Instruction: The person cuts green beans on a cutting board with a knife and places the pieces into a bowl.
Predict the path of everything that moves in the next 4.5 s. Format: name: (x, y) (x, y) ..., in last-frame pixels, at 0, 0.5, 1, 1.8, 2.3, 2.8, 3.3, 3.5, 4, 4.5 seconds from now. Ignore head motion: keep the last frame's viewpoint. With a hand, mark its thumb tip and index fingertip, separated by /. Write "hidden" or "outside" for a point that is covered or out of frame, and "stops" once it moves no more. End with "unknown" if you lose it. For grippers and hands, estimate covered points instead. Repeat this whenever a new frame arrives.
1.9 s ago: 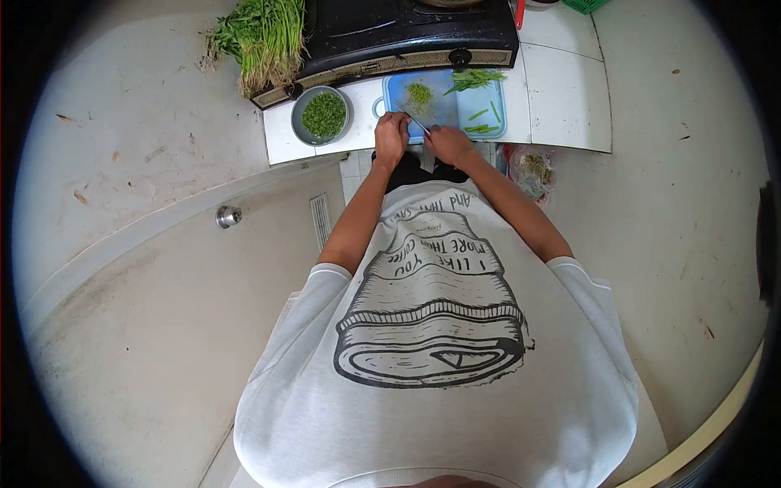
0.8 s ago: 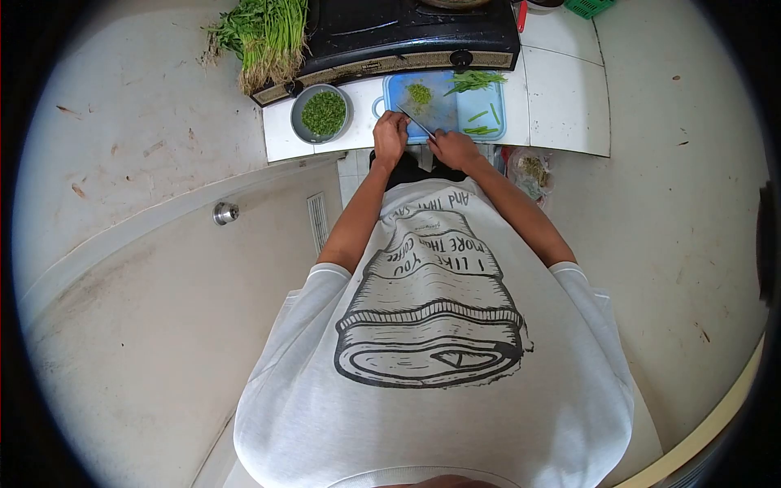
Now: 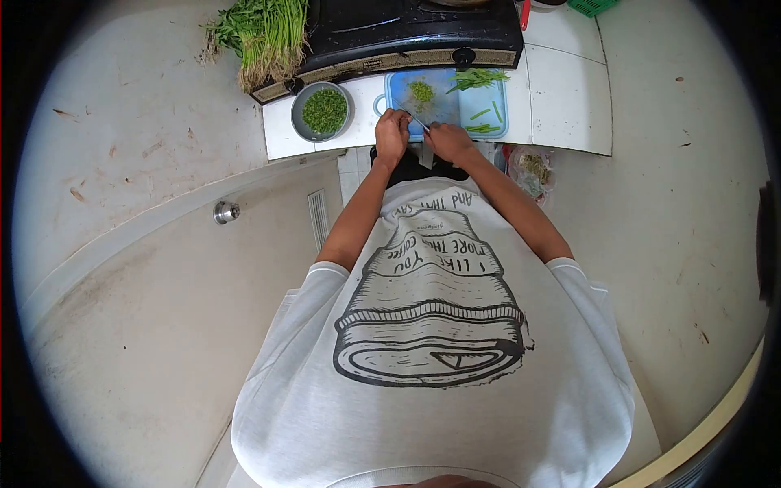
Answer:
small kitchen knife: (422, 124) (423, 124) (430, 132) (435, 135) (429, 130) (437, 136) (433, 133) (437, 136) stops
right hand: (424, 135)/(435, 135) (425, 135)/(437, 137) (435, 143)/(447, 142) (439, 148)/(450, 146) (431, 141)/(443, 140) (440, 148)/(453, 146) stops

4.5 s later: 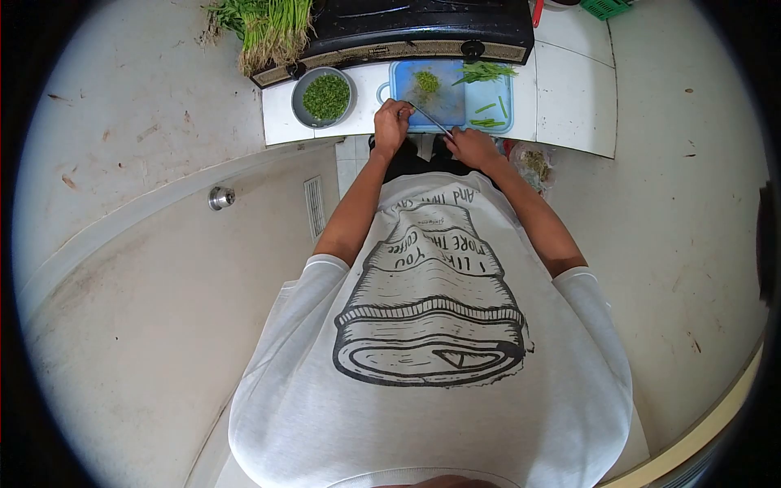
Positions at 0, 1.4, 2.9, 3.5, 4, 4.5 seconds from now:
small kitchen knife: (443, 129) (442, 123) (436, 125) (436, 125) (433, 125) (426, 119)
right hand: (445, 140)/(457, 139) (447, 135)/(458, 133) (440, 137)/(451, 136) (440, 140)/(451, 137) (435, 136)/(447, 137) (429, 129)/(440, 130)

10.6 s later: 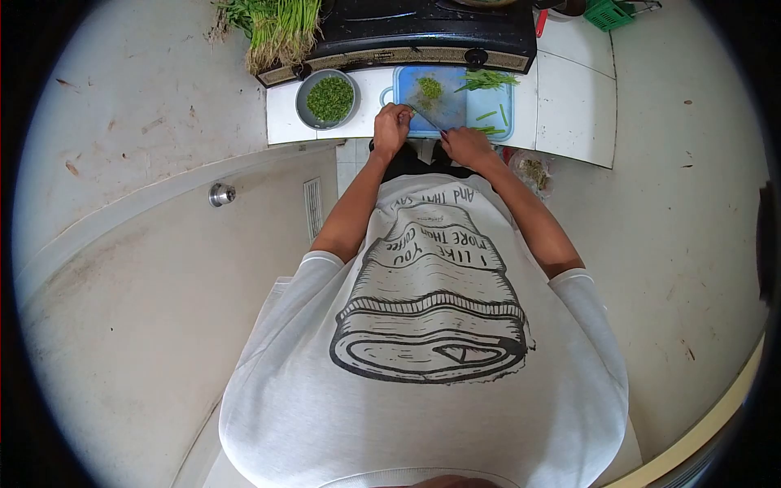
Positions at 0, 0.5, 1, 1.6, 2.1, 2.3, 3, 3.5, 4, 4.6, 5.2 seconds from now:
right hand: (445, 143)/(454, 146) (443, 145)/(453, 150) (444, 146)/(455, 146) (431, 134)/(441, 136) (427, 132)/(438, 132) (431, 135)/(442, 134) (439, 134)/(450, 135) (431, 135)/(443, 135) (430, 135)/(441, 134) (429, 135)/(441, 135) (436, 141)/(447, 138)

